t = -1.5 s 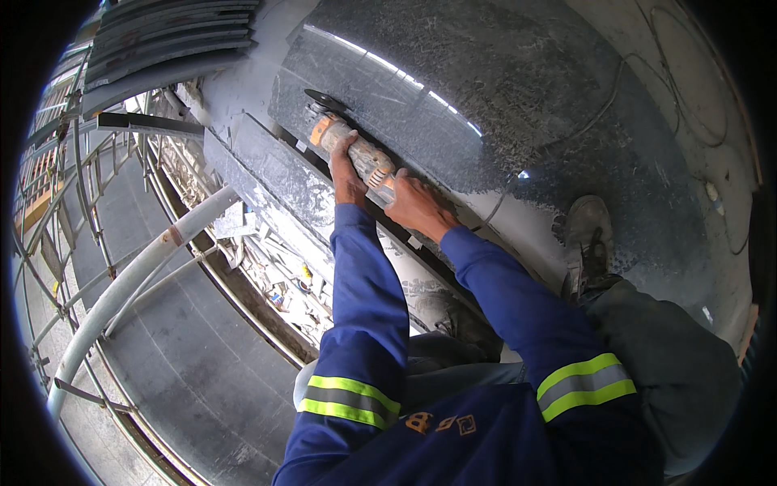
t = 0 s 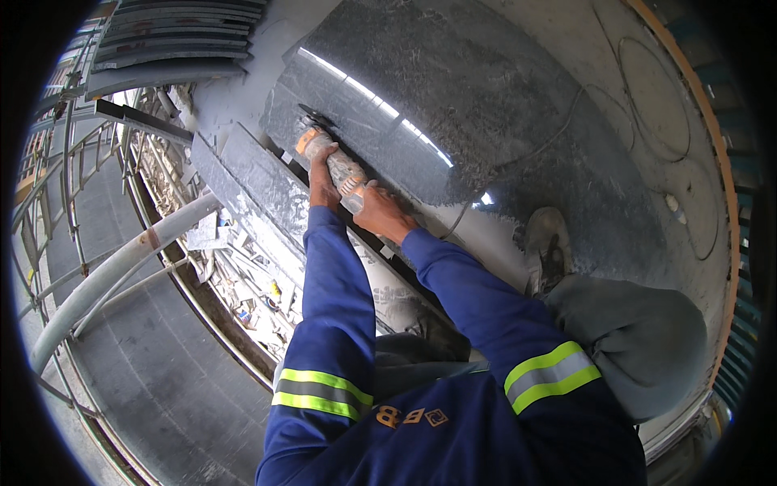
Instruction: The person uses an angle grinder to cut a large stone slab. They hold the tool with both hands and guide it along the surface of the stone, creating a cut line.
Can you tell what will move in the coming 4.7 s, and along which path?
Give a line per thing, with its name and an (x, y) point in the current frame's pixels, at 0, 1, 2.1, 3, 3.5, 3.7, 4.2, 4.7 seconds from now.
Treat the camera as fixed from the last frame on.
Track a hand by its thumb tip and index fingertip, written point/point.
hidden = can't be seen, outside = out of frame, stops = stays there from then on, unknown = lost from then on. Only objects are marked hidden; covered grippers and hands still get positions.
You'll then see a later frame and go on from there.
orange and grey angle grinder: (331, 159) (337, 168) (340, 169) (337, 167) (345, 174) (347, 178) (336, 166) (350, 181)
left hand: (334, 146)/(339, 147) (341, 153)/(345, 153) (343, 155)/(348, 156) (338, 153)/(345, 156) (349, 161)/(353, 163) (351, 165)/(355, 167) (339, 155)/(344, 156) (353, 168)/(357, 169)
right hand: (363, 212)/(372, 198) (375, 220)/(382, 201) (376, 222)/(384, 201) (374, 221)/(380, 202) (382, 230)/(392, 208) (387, 234)/(393, 214) (370, 221)/(381, 201) (383, 238)/(397, 213)

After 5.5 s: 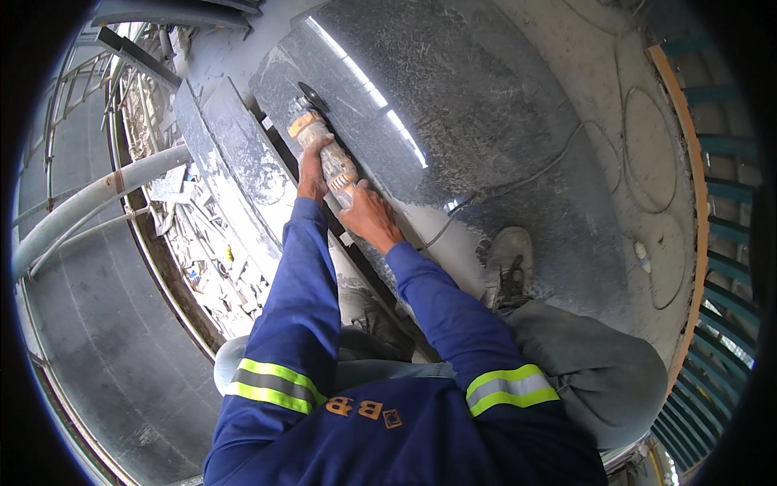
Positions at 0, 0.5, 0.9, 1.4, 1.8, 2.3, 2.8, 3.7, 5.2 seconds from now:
orange and grey angle grinder: (324, 148) (328, 157) (331, 160) (325, 154) (322, 145) (319, 139) (319, 140) (321, 145) (331, 162)
left hand: (330, 137)/(333, 141) (334, 146)/(338, 149) (336, 150)/(339, 152) (330, 143)/(335, 146) (327, 135)/(331, 139) (325, 131)/(329, 132) (324, 130)/(328, 133) (326, 136)/(329, 138) (337, 153)/(339, 156)
right hand: (347, 211)/(363, 190) (350, 221)/(369, 201) (353, 223)/(370, 205) (351, 215)/(364, 195) (346, 206)/(359, 189) (347, 200)/(361, 181) (347, 199)/(360, 181) (348, 205)/(360, 187) (358, 226)/(372, 207)

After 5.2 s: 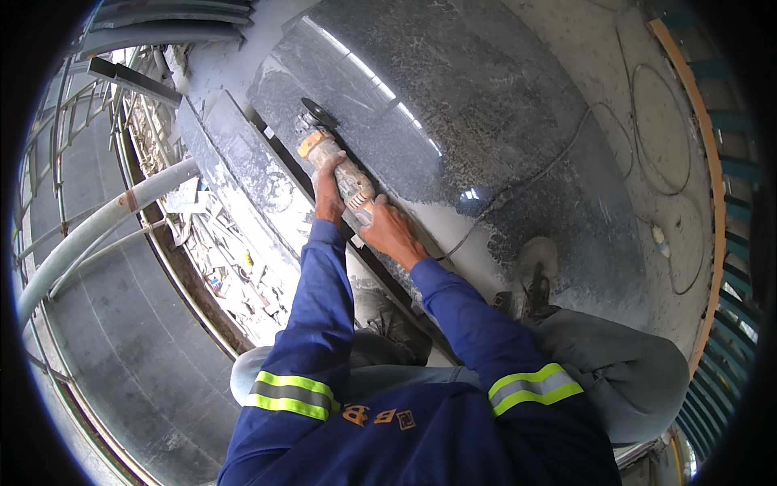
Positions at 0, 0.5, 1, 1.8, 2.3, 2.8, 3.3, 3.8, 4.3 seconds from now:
orange and grey angle grinder: (336, 165) (328, 151) (335, 167) (333, 162) (336, 167) (332, 162) (332, 164) (328, 153) (334, 166)
left hand: (342, 156)/(345, 157) (332, 139)/(336, 140) (342, 156)/(344, 156) (338, 150)/(340, 149) (341, 154)/(343, 154) (337, 148)/(340, 149) (336, 149)/(340, 149) (334, 139)/(337, 139) (340, 154)/(344, 154)
right hand: (369, 227)/(381, 207) (357, 209)/(368, 191) (369, 230)/(382, 206) (368, 224)/(378, 197) (372, 230)/(382, 207) (370, 223)/(374, 203) (369, 224)/(377, 203) (359, 210)/(371, 187) (372, 228)/(380, 202)

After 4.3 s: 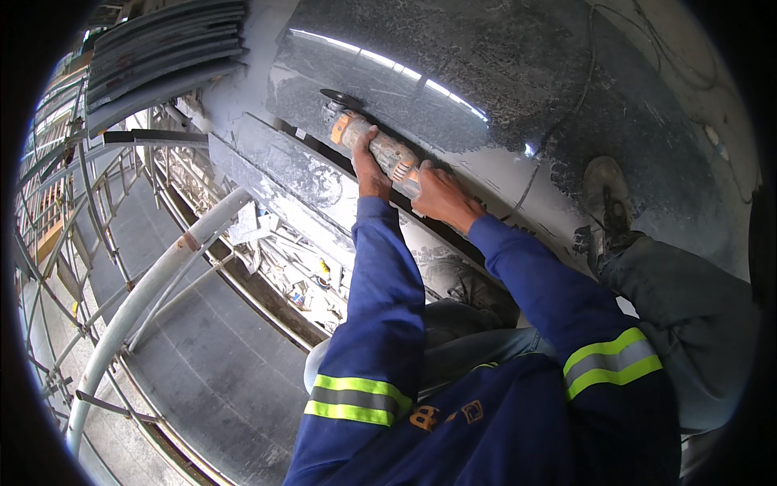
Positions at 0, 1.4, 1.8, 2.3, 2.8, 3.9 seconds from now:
orange and grey angle grinder: (371, 143) (356, 131) (381, 149) (365, 137) (385, 152) (372, 141)
left hand: (373, 131)/(378, 130) (356, 116)/(360, 117) (381, 135)/(386, 134) (366, 121)/(370, 122) (386, 136)/(389, 136) (373, 124)/(378, 126)
right hand: (428, 194)/(429, 167) (402, 177)/(407, 154) (430, 200)/(439, 177) (417, 184)/(421, 157) (432, 205)/(442, 176) (421, 189)/(427, 167)

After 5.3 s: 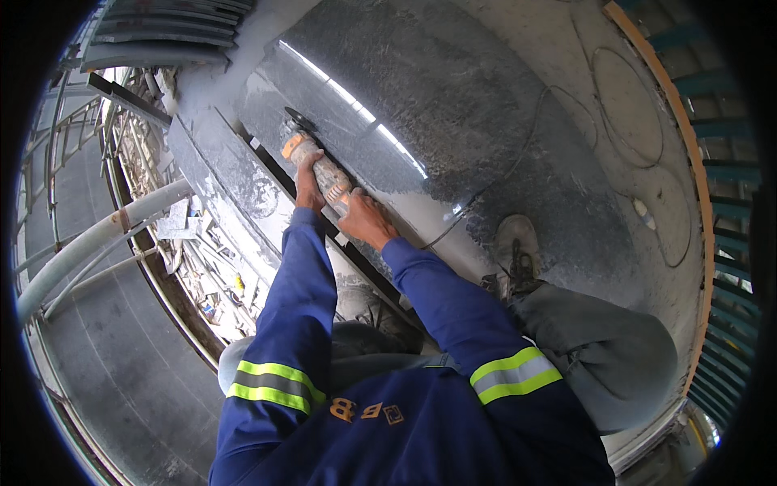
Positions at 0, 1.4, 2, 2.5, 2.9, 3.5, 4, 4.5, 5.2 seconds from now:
orange and grey angle grinder: (316, 165) (333, 186) (319, 169) (307, 153) (322, 176) (333, 185) (333, 186) (331, 183) (324, 175)
left hand: (321, 153)/(326, 156) (337, 173)/(341, 175) (323, 157)/(328, 158) (309, 140)/(313, 141) (327, 164)/(330, 166) (336, 174)/(339, 175) (337, 175)/(340, 176) (334, 171)/(337, 172) (328, 164)/(332, 163)
right hand: (348, 218)/(357, 200) (362, 242)/(377, 222) (352, 222)/(361, 204) (336, 201)/(345, 182) (351, 228)/(361, 211) (364, 240)/(376, 219) (367, 240)/(377, 220) (365, 237)/(374, 219) (359, 227)/(368, 210)

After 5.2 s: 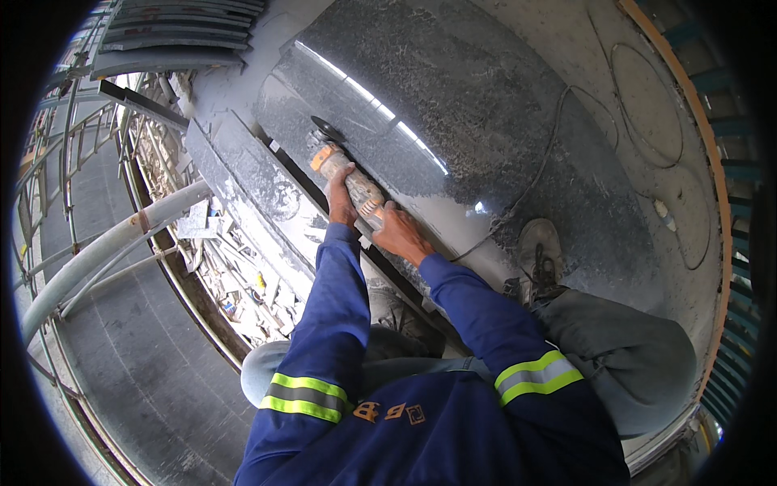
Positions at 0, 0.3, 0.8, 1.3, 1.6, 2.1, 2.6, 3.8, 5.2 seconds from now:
orange and grey angle grinder: (346, 177) (337, 167) (347, 178) (351, 181) (357, 186) (344, 174) (333, 163) (325, 155) (312, 148)
left hand: (350, 166)/(354, 165) (340, 153)/(343, 154) (351, 166)/(355, 165) (354, 171)/(358, 171) (359, 175)/(361, 174) (346, 164)/(349, 163) (334, 153)/(337, 153) (329, 143)/(333, 145) (314, 136)/(319, 136)
right hand: (382, 230)/(391, 213) (371, 217)/(379, 199) (376, 230)/(388, 213) (382, 234)/(395, 217) (383, 238)/(398, 220) (379, 224)/(388, 205) (366, 212)/(375, 195) (354, 204)/(364, 185) (345, 193)/(354, 176)

